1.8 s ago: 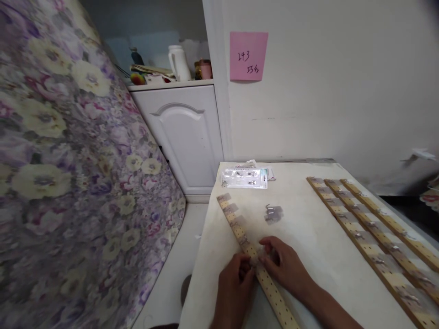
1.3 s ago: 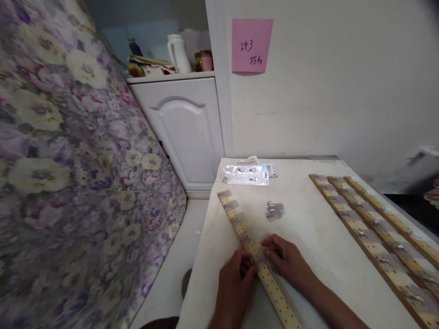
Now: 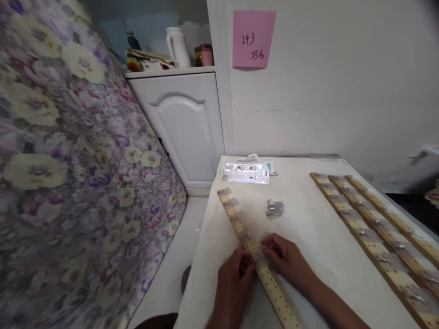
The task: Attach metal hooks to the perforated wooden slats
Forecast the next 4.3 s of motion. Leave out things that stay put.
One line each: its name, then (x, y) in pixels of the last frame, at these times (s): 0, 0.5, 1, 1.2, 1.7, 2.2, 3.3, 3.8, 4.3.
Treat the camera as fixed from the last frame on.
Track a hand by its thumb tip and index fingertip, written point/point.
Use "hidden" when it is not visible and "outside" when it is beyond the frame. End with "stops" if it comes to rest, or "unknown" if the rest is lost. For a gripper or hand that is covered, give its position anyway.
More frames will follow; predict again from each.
right hand: (267, 250)/(264, 249) (267, 250)/(264, 249) (268, 250)/(264, 249) (268, 251)/(265, 249) (268, 251)/(263, 248) (266, 250)/(264, 248) (261, 258)/(260, 246) (269, 251)/(265, 247) (289, 207)/(287, 210)

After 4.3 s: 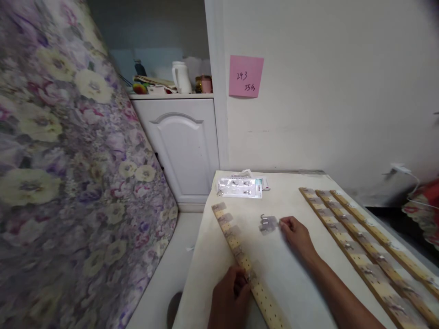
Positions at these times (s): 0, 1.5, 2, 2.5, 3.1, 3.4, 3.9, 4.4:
metal hook with clear adhesive pad: (270, 222) (278, 219) (283, 269) (266, 309) (269, 313) (270, 311) (271, 309) (271, 306)
left hand: (251, 283)/(251, 280) (246, 283)/(250, 283) (248, 294)/(252, 294) (265, 321)/(261, 292) (267, 321)/(268, 304) (262, 314)/(263, 321) (265, 322)/(263, 321) (268, 319)/(263, 308)
right hand: (282, 221)/(281, 225) (287, 221)/(285, 223) (292, 280)/(289, 278) (287, 321)/(276, 321) (285, 328)/outside (287, 323)/(279, 325) (277, 310)/(276, 301) (279, 303)/(277, 293)

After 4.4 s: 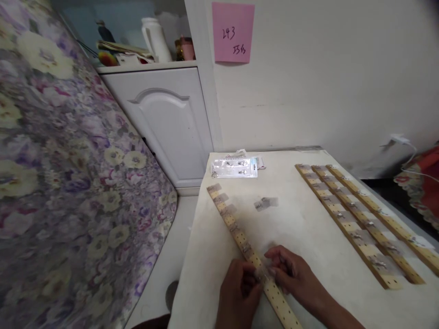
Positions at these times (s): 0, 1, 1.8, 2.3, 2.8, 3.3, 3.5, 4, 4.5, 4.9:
left hand: (260, 283)/(256, 275) (260, 281)/(257, 274) (253, 284)/(253, 277) (253, 296)/(257, 280) (258, 295)/(263, 275) (262, 291)/(266, 279) (265, 292)/(264, 280) (265, 289)/(264, 278) (263, 288)/(263, 279) (261, 287)/(262, 279)

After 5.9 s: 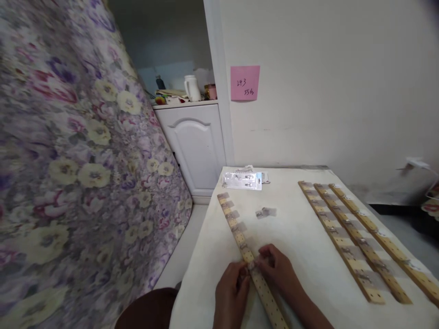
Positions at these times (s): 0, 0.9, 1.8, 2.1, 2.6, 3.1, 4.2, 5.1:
metal hook with clear adhesive pad: (270, 211) (273, 212) (268, 295) stops
right hand: (260, 261)/(261, 255) (279, 214)/(282, 219) (276, 289)/(281, 285) (276, 289)/(279, 286) (278, 291)/(275, 281) (280, 290)/(277, 281) (276, 291)/(274, 281) (273, 291)/(274, 282)

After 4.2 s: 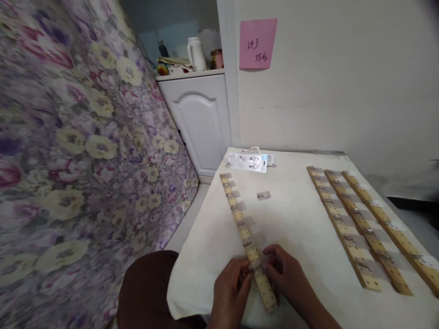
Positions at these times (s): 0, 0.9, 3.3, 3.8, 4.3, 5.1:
metal hook with clear adhesive pad: (263, 196) (263, 196) (263, 196) (260, 196) (277, 220) (281, 317)
right hand: (266, 266)/(264, 257) (263, 265)/(264, 258) (269, 199)/(270, 199) (266, 194)/(268, 200) (283, 218)/(288, 222) (285, 303)/(282, 287)

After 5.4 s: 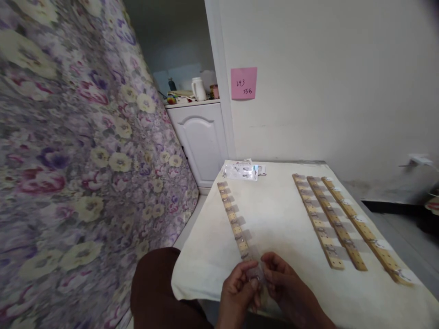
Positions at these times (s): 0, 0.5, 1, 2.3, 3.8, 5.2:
metal hook with clear adhesive pad: (258, 277) (256, 286) (254, 277) stops
left hand: (259, 279)/(258, 267) (256, 288)/(251, 275) (248, 286)/(247, 273) (248, 286)/(255, 276) (249, 276)/(255, 282) (237, 266)/(233, 252)
right hand: (268, 272)/(264, 262) (262, 277)/(263, 273) (265, 269)/(263, 264) (267, 267)/(264, 263) (272, 287)/(254, 270) (255, 282)/(267, 256)

